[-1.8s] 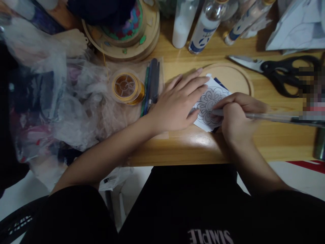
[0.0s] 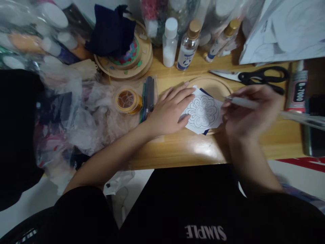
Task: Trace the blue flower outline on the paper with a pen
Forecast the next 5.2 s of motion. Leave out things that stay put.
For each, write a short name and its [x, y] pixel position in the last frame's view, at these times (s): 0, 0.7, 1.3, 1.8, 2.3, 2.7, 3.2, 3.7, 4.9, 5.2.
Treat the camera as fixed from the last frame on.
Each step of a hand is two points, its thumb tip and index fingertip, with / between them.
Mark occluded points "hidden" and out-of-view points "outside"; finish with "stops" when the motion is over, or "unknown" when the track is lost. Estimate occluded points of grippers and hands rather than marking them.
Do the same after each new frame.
clear pen with white grip: [282, 115] [255, 131] [250, 128] [250, 129] [251, 128] [250, 128] [251, 127] [251, 126] stops
right hand: [261, 83]/[240, 95] [215, 108]/[210, 109] [212, 115]/[205, 117] [212, 115]/[204, 117] stops

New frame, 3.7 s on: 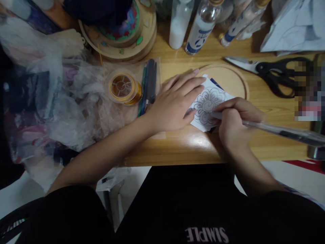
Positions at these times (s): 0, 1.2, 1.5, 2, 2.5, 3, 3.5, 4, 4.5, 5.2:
clear pen with white grip: [268, 127] [264, 128] [264, 127] [265, 127] [264, 128] [263, 128] [262, 127] stops
right hand: [222, 112]/[212, 112] [218, 113]/[208, 114] [219, 112]/[210, 112] [221, 112]/[211, 112] [219, 113]/[208, 114] stops

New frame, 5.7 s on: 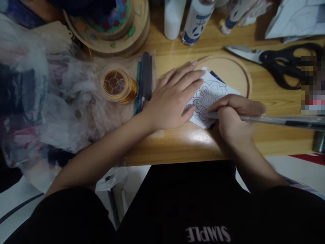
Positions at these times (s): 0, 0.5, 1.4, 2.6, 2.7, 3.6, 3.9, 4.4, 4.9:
clear pen with white grip: [266, 119] [266, 118] [275, 116] [275, 124] [275, 124] [275, 123] [275, 123] [278, 122] [269, 119]
left hand: [189, 105]/[207, 86] [189, 105]/[206, 86] [191, 109]/[205, 85] [191, 108]/[206, 85] [191, 108]/[206, 86] [192, 108]/[207, 86] [192, 108]/[205, 85] [192, 110]/[205, 89] [193, 108]/[210, 97]
right hand: [218, 110]/[206, 112] [217, 109]/[208, 115] [216, 109]/[208, 115] [223, 107]/[215, 109] stops

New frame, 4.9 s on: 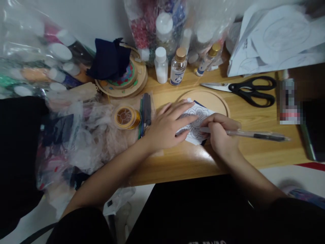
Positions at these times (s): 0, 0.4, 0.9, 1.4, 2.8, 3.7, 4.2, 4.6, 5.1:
clear pen with white grip: [244, 134] [247, 136] [248, 136] [250, 137] [246, 135] [243, 135] stops

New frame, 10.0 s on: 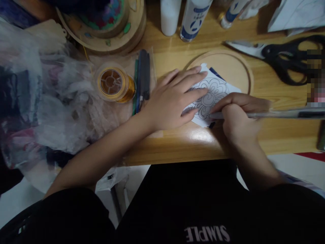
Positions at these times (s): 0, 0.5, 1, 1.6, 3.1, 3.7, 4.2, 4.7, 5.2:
clear pen with white grip: [268, 115] [266, 115] [268, 115] [297, 137] [273, 137] stops
right hand: [221, 108]/[211, 114] [221, 108]/[211, 114] [225, 108]/[214, 114] [238, 113]/[229, 112] [224, 116]/[212, 117] stops

